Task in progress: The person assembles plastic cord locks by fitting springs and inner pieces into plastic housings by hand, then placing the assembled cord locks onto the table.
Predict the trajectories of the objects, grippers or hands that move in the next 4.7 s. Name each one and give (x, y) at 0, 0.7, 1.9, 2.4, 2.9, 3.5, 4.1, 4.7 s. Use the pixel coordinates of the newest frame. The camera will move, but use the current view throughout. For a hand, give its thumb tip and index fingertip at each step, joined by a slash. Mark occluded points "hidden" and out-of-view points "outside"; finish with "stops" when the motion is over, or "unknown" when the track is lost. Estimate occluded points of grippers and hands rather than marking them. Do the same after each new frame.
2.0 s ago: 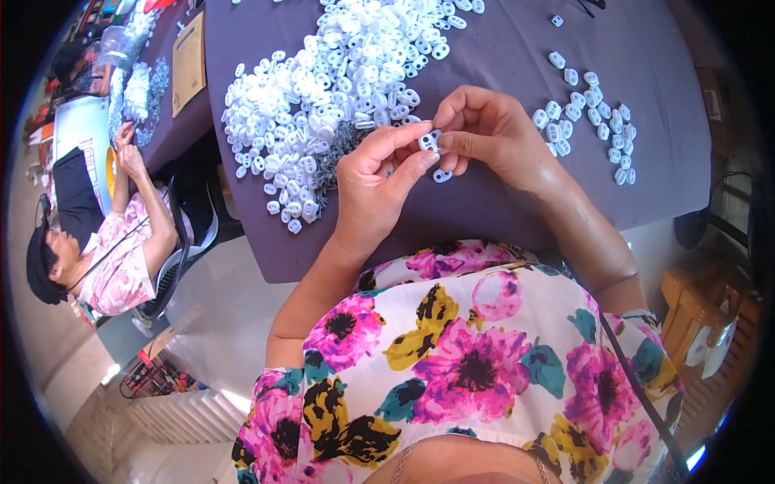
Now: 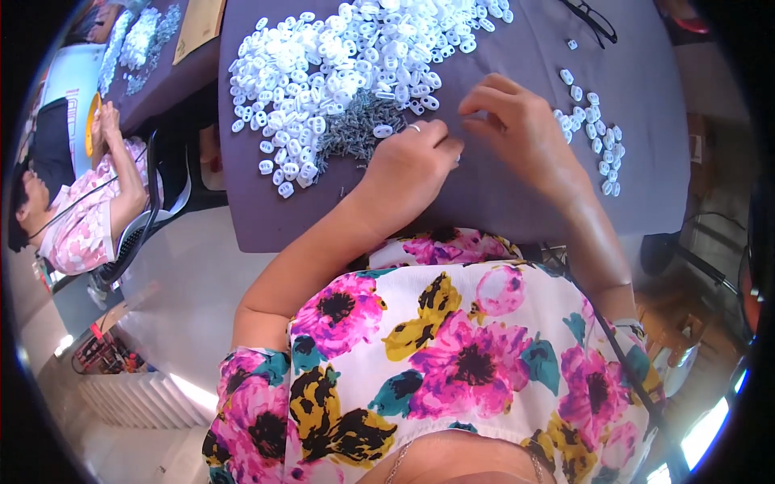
small white plastic inner piece: hidden (402, 159) hidden hidden hidden hidden (434, 124) (436, 133)
left hand: (453, 161)/(457, 146) (397, 163)/(398, 149) (411, 140)/(408, 129) (386, 126)/(385, 123) (390, 127)/(397, 119) (427, 129)/(435, 122) (421, 126)/(427, 118) (422, 133)/(428, 108)
right hand: (483, 121)/(479, 106) (427, 121)/(427, 115) (445, 138)/(442, 128) (410, 168)/(404, 154) (413, 174)/(413, 166) (435, 148)/(432, 139) (444, 126)/(434, 115) (441, 134)/(426, 97)

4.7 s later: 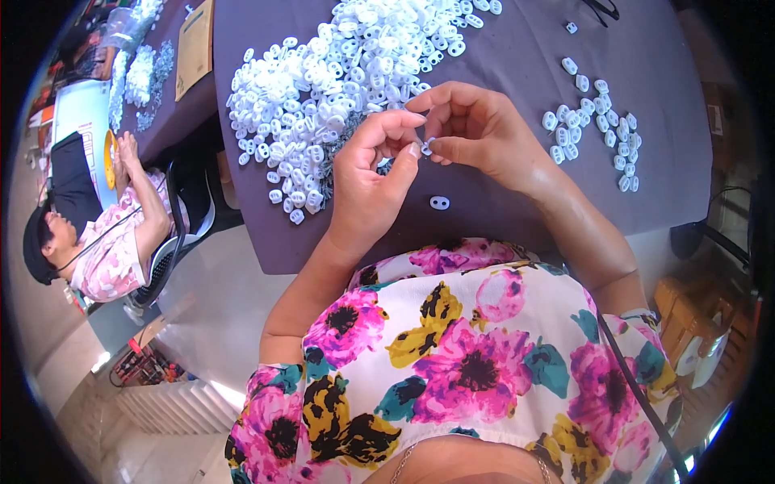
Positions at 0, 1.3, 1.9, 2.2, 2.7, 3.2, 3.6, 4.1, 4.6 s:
white oval two-hole cord lock housing: (438, 202) (438, 202) (438, 202) (438, 202) (438, 202) (438, 202) (438, 202) (435, 197) (407, 153)
small white plastic inner piece: (427, 146) (428, 144) (427, 132) (425, 138) (425, 140) (426, 141) (431, 126) (431, 119) (437, 120)
small metal spring: (419, 140) (421, 149) (424, 143) (424, 149) (424, 150) (425, 150) (422, 130) (421, 123) (426, 117)
left hand: (414, 148)/(416, 122) (414, 155)/(420, 126) (417, 150)/(419, 126) (415, 147)/(413, 121) (416, 151)/(416, 123) (417, 150)/(422, 120) (406, 172)/(408, 153) (435, 202)/(437, 189) (409, 157)/(410, 143)
right hand: (433, 147)/(413, 111) (435, 145)/(415, 109) (437, 138)/(429, 125) (435, 138)/(429, 131) (433, 143)/(429, 138) (439, 142)/(428, 136) (438, 127)/(432, 121) (439, 121)/(431, 112) (441, 118)/(428, 111)

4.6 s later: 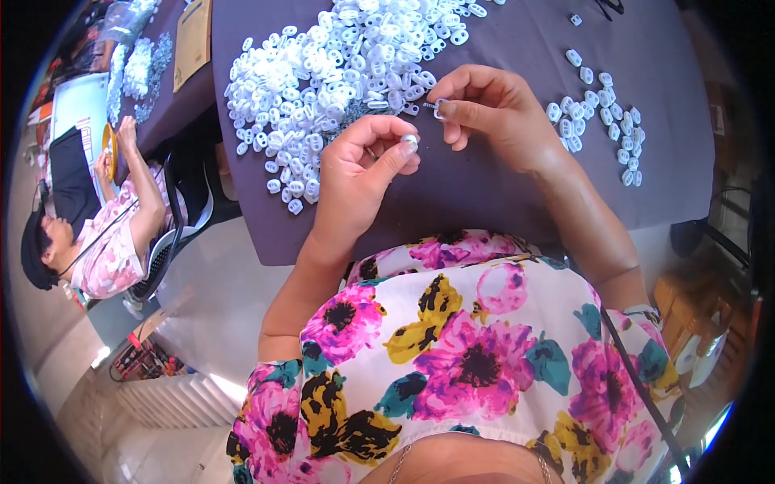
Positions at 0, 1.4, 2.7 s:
white oval two-hole cord lock housing: (409, 142) (417, 130) (405, 122)
small white plastic inner piece: (440, 109) (436, 107) (434, 128)
small metal spring: (429, 105) (428, 101) (423, 124)
left hand: (410, 147)/(411, 132) (413, 139)/(417, 117) (409, 134)/(408, 105)

